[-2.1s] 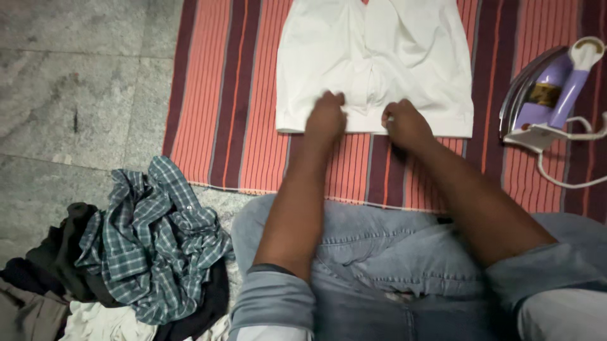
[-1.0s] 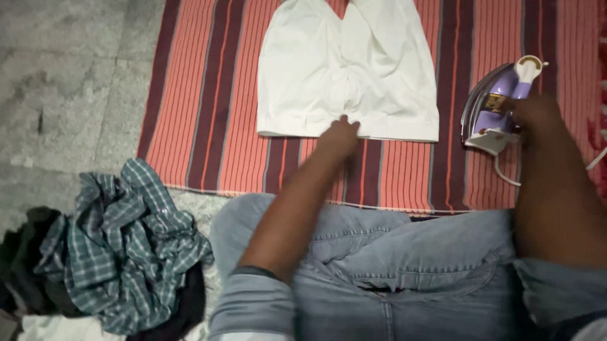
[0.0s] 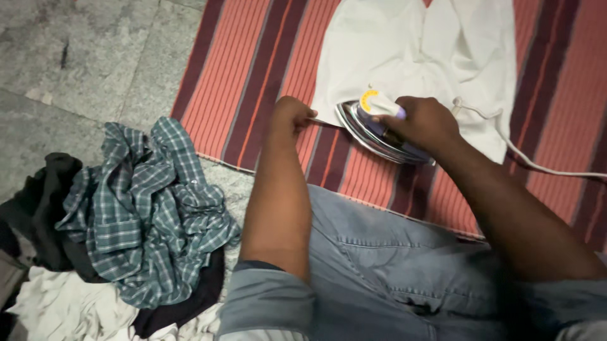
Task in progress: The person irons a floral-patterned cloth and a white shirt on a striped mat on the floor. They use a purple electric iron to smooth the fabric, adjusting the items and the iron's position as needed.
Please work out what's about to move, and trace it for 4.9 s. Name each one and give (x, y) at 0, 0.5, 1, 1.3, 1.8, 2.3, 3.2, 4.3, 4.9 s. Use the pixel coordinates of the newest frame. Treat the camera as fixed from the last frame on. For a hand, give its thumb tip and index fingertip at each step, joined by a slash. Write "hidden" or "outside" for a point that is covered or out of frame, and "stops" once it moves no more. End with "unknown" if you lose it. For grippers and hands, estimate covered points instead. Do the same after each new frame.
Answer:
purple electric iron: (387, 129) (380, 123) (367, 123) (349, 125) (341, 129) (328, 121) (315, 111) (331, 124) (335, 118)
left hand: (316, 113)/(308, 118) (306, 115)/(300, 118) (303, 115)/(303, 122) (299, 117)/(302, 122) (315, 120)/(309, 123) (311, 118)/(303, 116) (309, 115)/(304, 115) (286, 111)/(284, 110) (291, 104)/(286, 102)
right hand: (383, 121)/(400, 112) (378, 127)/(394, 120) (362, 123)/(378, 116) (364, 129)/(374, 112) (356, 129)/(372, 118) (359, 131)/(376, 122) (342, 116)/(360, 109) (334, 122)/(358, 126) (332, 119)/(356, 120)

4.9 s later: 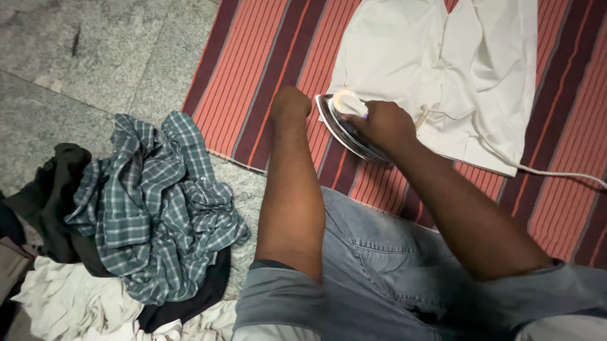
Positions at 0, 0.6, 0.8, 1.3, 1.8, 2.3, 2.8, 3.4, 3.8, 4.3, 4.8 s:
purple electric iron: (355, 127) (377, 146) (381, 147) (399, 149) (450, 117) (451, 137) (471, 144) (604, 149) outside (515, 157) (506, 156)
left hand: (299, 101)/(294, 99) (326, 108)/(325, 103) (325, 112)/(322, 100) (328, 103)/(326, 91) (355, 105)/(354, 99) (366, 121)/(353, 104) (360, 108)/(363, 106) (372, 105)/(376, 98) (422, 134)/(426, 128) (421, 138)/(422, 136) (420, 152)/(420, 136)
right hand: (343, 121)/(368, 122) (364, 136)/(384, 143) (368, 136)/(388, 144) (394, 139)/(406, 142) (441, 115)/(465, 112) (442, 129)/(462, 133) (466, 139)/(486, 141) outside outside (512, 159)/(527, 146) (505, 159)/(516, 142)

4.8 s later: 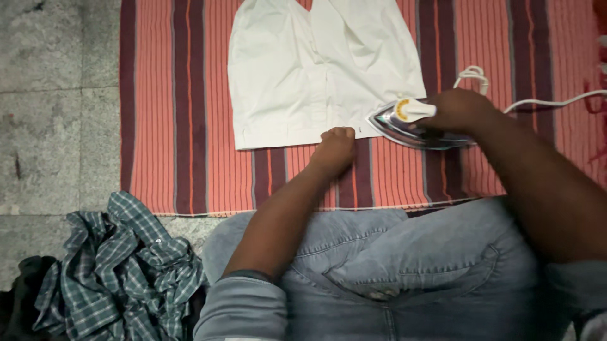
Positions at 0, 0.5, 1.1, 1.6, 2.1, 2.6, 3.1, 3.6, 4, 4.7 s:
purple electric iron: (420, 123) (440, 122) (460, 126) (508, 57) (506, 43) (507, 42) (503, 40) (497, 39) (501, 34) (519, 14)
left hand: (349, 153)/(343, 140) (342, 149)/(338, 137) (342, 147)/(336, 129) (343, 146)/(341, 139) (346, 147)/(345, 145) (345, 147)/(343, 144) (343, 146)/(341, 143) stops
right hand: (419, 127)/(424, 106) (437, 125)/(458, 117) (443, 127)/(460, 120) (571, 18)/(537, 23) (563, 46)/(519, 36) (564, 43)/(506, 46) (501, 41)/(520, 47) (478, 64)/(508, 54) (480, 65)/(493, 56) (475, 42)/(471, 43)

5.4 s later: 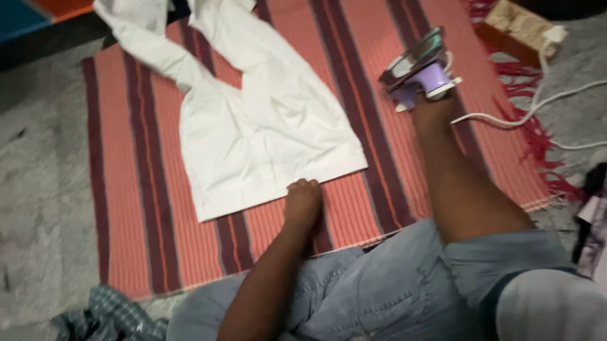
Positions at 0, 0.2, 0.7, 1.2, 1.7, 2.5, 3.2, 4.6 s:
white trousers: (258, 116) (258, 116) (272, 115) (247, 131) (248, 117) (250, 118) (247, 124) (243, 128)
purple electric iron: (419, 74) (425, 77) (400, 113) stops
left hand: (312, 192)/(310, 189) (310, 188)/(308, 185) (217, 198)/(212, 202) (207, 181)/(201, 185) (262, 197)/(258, 180) (229, 163)/(214, 147) (233, 175)/(240, 168) (211, 160)/(202, 150)
right hand: (417, 90)/(432, 80) (413, 102)/(419, 97) (308, 190)/(305, 173) (233, 199)/(228, 188) (326, 171)/(319, 157) (325, 127)/(328, 121) (324, 150)/(318, 146) (324, 124)/(318, 115)

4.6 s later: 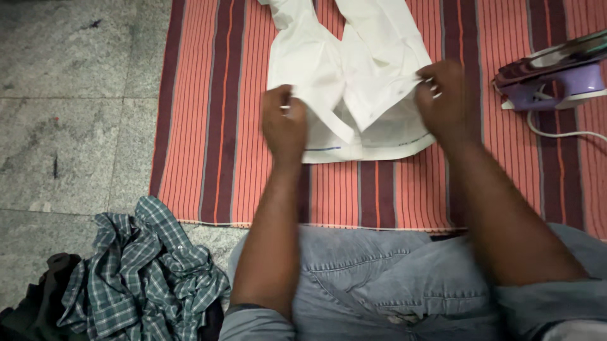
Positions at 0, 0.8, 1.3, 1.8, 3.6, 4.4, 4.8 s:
white trousers: (346, 72) (343, 68) (341, 69) (346, 77) (227, 50) (283, 118) (277, 113)
left hand: (299, 101)/(293, 89) (355, 109)/(349, 105) (346, 117)/(357, 109) (333, 125)/(335, 112) unknown
right hand: (423, 89)/(420, 78) (365, 112)/(370, 101) (357, 120)/(364, 102) (389, 105)/(386, 95) outside (416, 154)/(421, 155) (406, 145)/(409, 149)

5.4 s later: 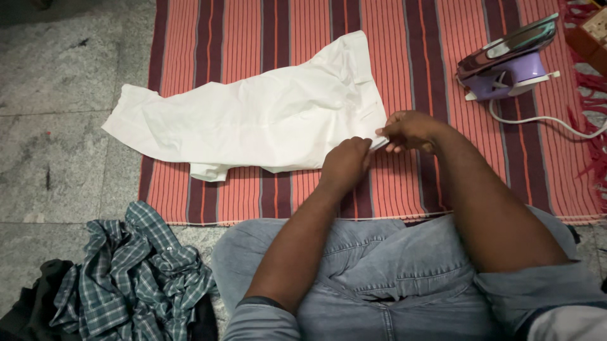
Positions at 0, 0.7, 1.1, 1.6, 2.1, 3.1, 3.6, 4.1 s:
white trousers: (266, 119) (266, 124) (270, 116) (314, 99) (317, 119) (335, 112) (313, 119) (295, 81)
left hand: (370, 153)/(367, 147) (348, 125)/(347, 119) (347, 81)/(338, 56) (313, 132)/(298, 118) (291, 142)/(283, 124) (163, 125)/(157, 130) (97, 137)/(104, 146) (127, 63)/(127, 56)
right hand: (380, 132)/(388, 132) (388, 165)/(395, 161) (396, 109)/(398, 107) (436, 56)/(437, 63) (413, 118)/(411, 116) (523, 59)/(527, 41) (471, 81)/(474, 65) (434, 115)/(434, 102)

